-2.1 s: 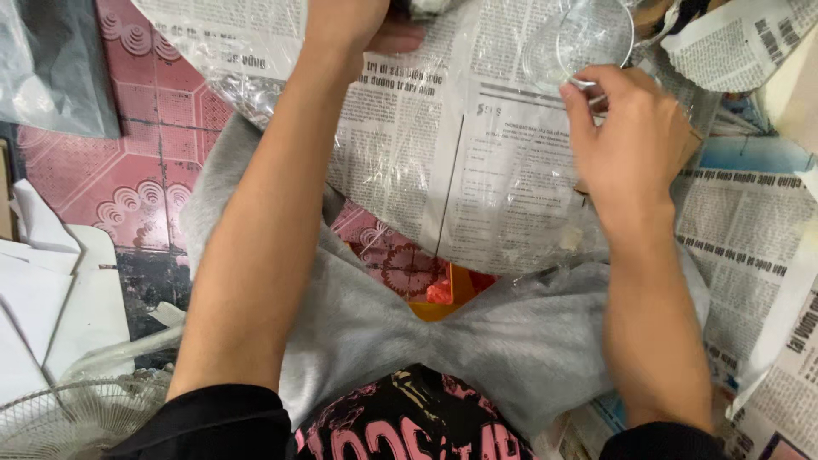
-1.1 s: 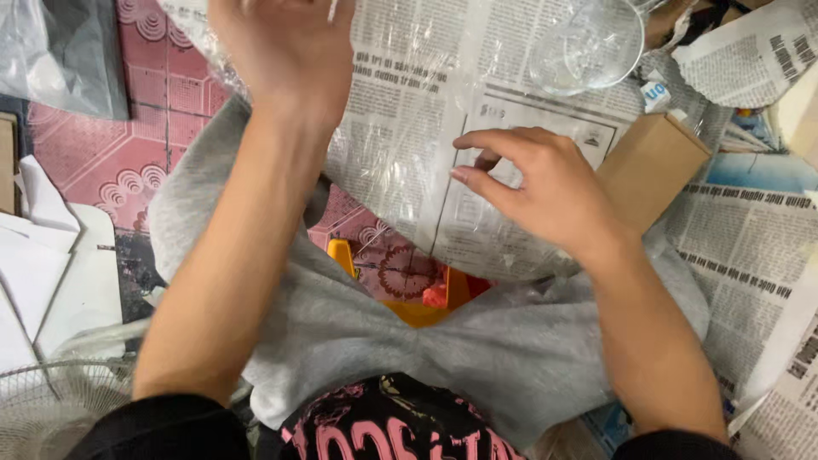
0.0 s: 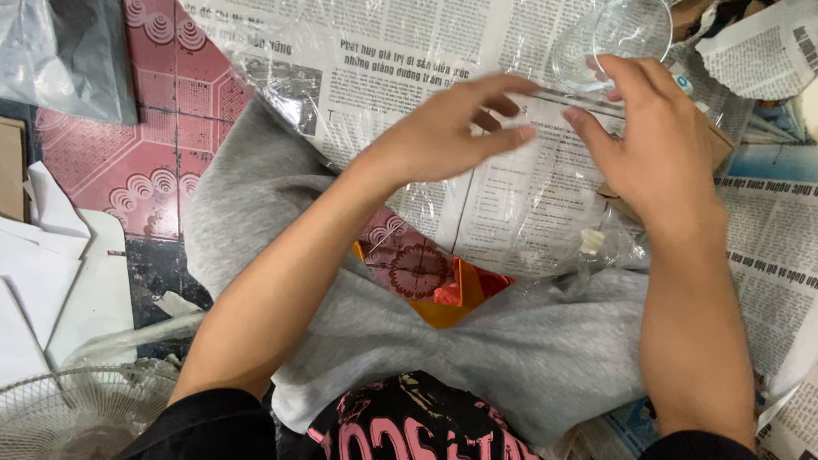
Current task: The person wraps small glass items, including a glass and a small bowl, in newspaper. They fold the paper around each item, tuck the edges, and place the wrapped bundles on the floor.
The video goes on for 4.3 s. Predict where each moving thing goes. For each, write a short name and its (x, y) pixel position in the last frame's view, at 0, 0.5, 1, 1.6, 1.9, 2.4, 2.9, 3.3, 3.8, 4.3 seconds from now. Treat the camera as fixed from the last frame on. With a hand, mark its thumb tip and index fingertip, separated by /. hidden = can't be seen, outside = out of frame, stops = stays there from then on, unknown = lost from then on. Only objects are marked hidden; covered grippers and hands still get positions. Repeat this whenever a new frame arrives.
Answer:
clear drinking glass: (611, 43) (597, 40) (596, 50) hidden hidden hidden (624, 59) stops
crumpled newspaper sheet: hidden hidden (478, 48) (469, 89) (484, 99) (538, 111) (507, 156) (480, 144) (486, 143) (461, 139)
left hand: (535, 145)/(532, 82) (463, 11)/outside outside/(412, 8) (436, 48)/(477, 49) (464, 72)/(491, 73) (373, 26)/(416, 11) (480, 104)/(491, 85) (430, 100)/(378, 26) (441, 105)/(422, 65) (405, 91)/(389, 86)
right hand: (567, 114)/(597, 52) (610, 67)/(661, 2) (608, 68)/(604, 53) (500, 149)/(542, 76) (504, 133)/(511, 114) (582, 69)/(583, 60) (537, 103)/(528, 92) (516, 144)/(512, 105) (553, 101)/(570, 46) (556, 119)/(554, 92)

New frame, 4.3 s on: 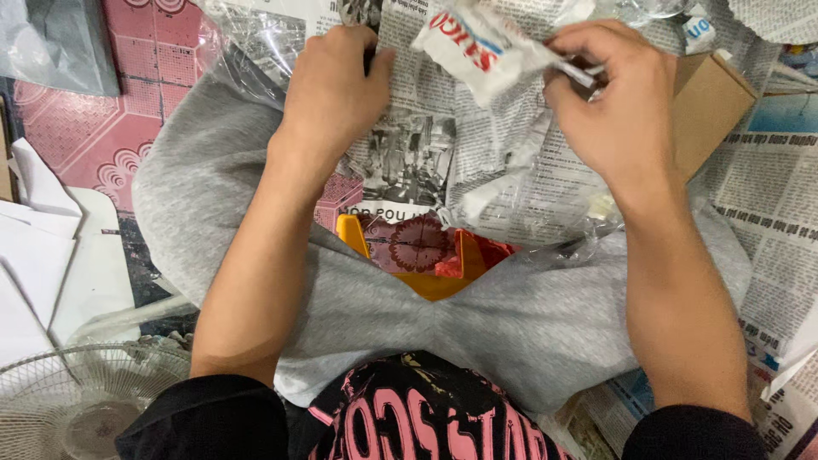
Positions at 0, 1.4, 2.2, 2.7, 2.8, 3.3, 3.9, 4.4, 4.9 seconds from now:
crumpled newspaper sheet: (454, 109) (468, 110) (457, 108) (449, 117) (451, 115) (461, 117) (471, 113) (476, 113) (468, 113)
left hand: (393, 56)/(375, 52) (384, 64)/(386, 39) (407, 42)/(392, 47) (432, 42)/(391, 74) (429, 61)/(395, 65) (412, 66)/(394, 56) (413, 68)/(399, 44) (381, 55)/(380, 23) (443, 48)/outside
right hand: (557, 83)/(554, 52) (558, 80)/(578, 41) (521, 81)/(520, 44) (471, 104)/(473, 71) (473, 104)/(481, 67) (522, 103)/(539, 72) (536, 90)/(565, 48) (544, 93)/(558, 67) (545, 95)/(567, 70)

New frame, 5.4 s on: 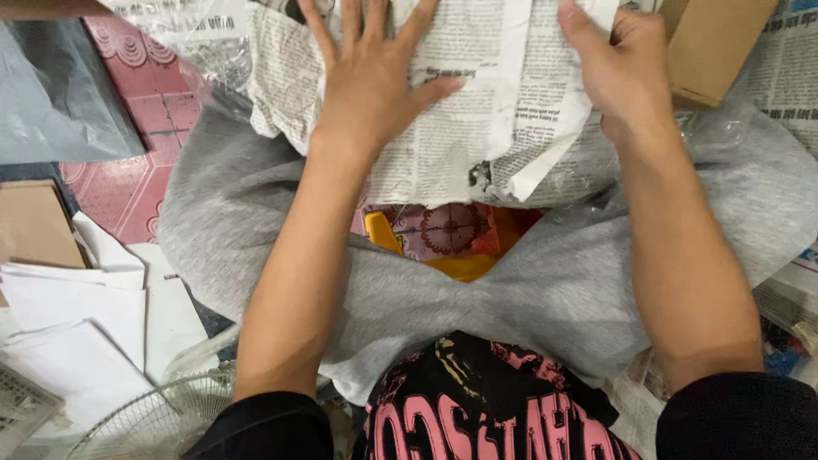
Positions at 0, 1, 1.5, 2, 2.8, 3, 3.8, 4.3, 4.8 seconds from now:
clear drinking glass: hidden hidden hidden (484, 65) (449, 39) (444, 40) (432, 63) (430, 74) (438, 59)
crumpled newspaper sheet: (447, 92) (450, 90) (435, 100) (423, 114) (442, 104) (439, 111) (429, 105) (444, 104) (446, 95)
left hand: (458, 83)/outside (434, 67)/outside (497, 77)/outside (470, 106)/outside (419, 84)/outside (396, 69)/outside (347, 123)/(261, 47) (337, 93)/(369, 65) (421, 128)/(399, 76)
right hand: (562, 19)/(553, 31) (564, 32)/outside unknown

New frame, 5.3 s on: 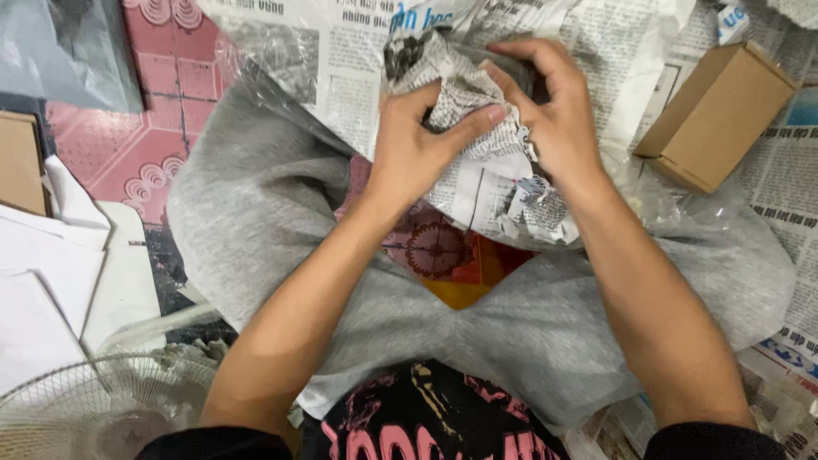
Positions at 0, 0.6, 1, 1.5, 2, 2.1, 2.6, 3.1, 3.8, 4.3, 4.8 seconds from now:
clear drinking glass: (490, 66) (495, 38) (499, 14) hidden hidden hidden hidden hidden hidden hidden hidden
crumpled newspaper sheet: (483, 109) (478, 64) (591, 113) (563, 110) (552, 48) (573, 56) (565, 50) (582, 79) (541, 134) (539, 140) (562, 183)
left hand: (500, 113)/(484, 96) (444, 40)/(452, 30) (376, 16)/(427, 15) (518, 92)/(529, 74) (527, 117)/(522, 110) (539, 113)/(534, 108) (563, 138)/(556, 110) (544, 185)/(560, 130) (549, 181)/(560, 91) (550, 199)/(542, 54) (547, 207)/(547, 77)
right hand: (488, 72)/(491, 52) outside (681, 85)/outside (539, 160)/outside (564, 93)/(628, 23) (576, 85)/(601, 35) (575, 91)/(591, 47) (579, 112)/(588, 72) (494, 180)/(552, 120) (501, 165)/(542, 147) (599, 156)/(588, 174)

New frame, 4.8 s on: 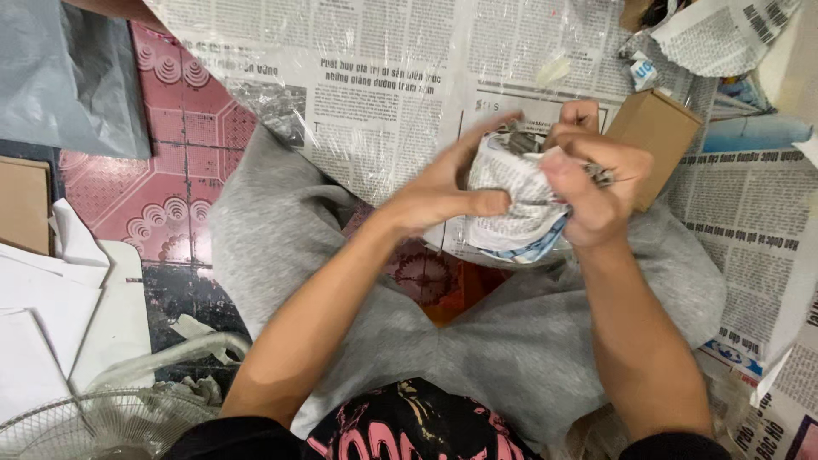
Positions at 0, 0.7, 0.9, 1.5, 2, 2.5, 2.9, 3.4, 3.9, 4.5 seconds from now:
crumpled newspaper sheet: (524, 194) (562, 122) (544, 114) (527, 134) (549, 109) (525, 105) (546, 109) (566, 171) (551, 144) (538, 105)
left hand: (513, 213)/(508, 116) (597, 121)/(593, 102) (584, 90)/(586, 81) (556, 62)/(568, 108) (493, 14)/(550, 44) (498, 40)/(513, 57) (558, 114)/(544, 130) (576, 205)/(569, 149) (557, 140)/(537, 154) (533, 30)/(536, 15)
right hand: (547, 168)/(543, 186) (646, 49)/(617, 59) (613, 57)/(601, 68) (549, 95)/(554, 92) (603, 44)/(584, 73) (577, 23)/outside (613, 47)/(516, 76) (576, 103)/(551, 98) (587, 37)/(504, 71) (574, 69)/(534, 59)

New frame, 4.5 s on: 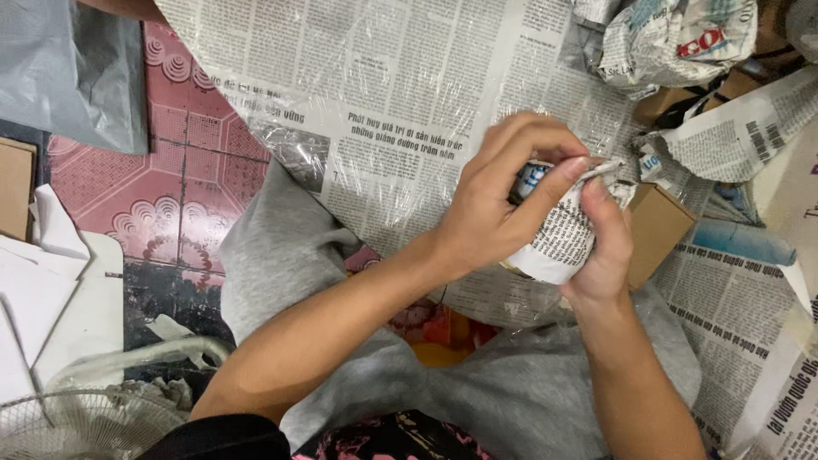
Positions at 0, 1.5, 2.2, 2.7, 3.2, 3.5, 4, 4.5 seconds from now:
crumpled newspaper sheet: (565, 220) (611, 201) (571, 193) (574, 185) (561, 197) (560, 201) (540, 200) (542, 205)
left hand: (576, 175)/(579, 160) (587, 294)/(632, 180) (554, 161)/(566, 144) (569, 174)/(572, 140) (565, 191)/(573, 159) (554, 172)/(562, 151) (562, 189)/(566, 156) (566, 186)/(566, 160)
right hand: (598, 190)/(562, 167) (690, 174)/(638, 149) (608, 192)/(584, 187) (583, 195)/(591, 201) (524, 230)/(549, 227) (529, 207)/(586, 194) (540, 215)/(555, 204) (551, 211)/(561, 205)

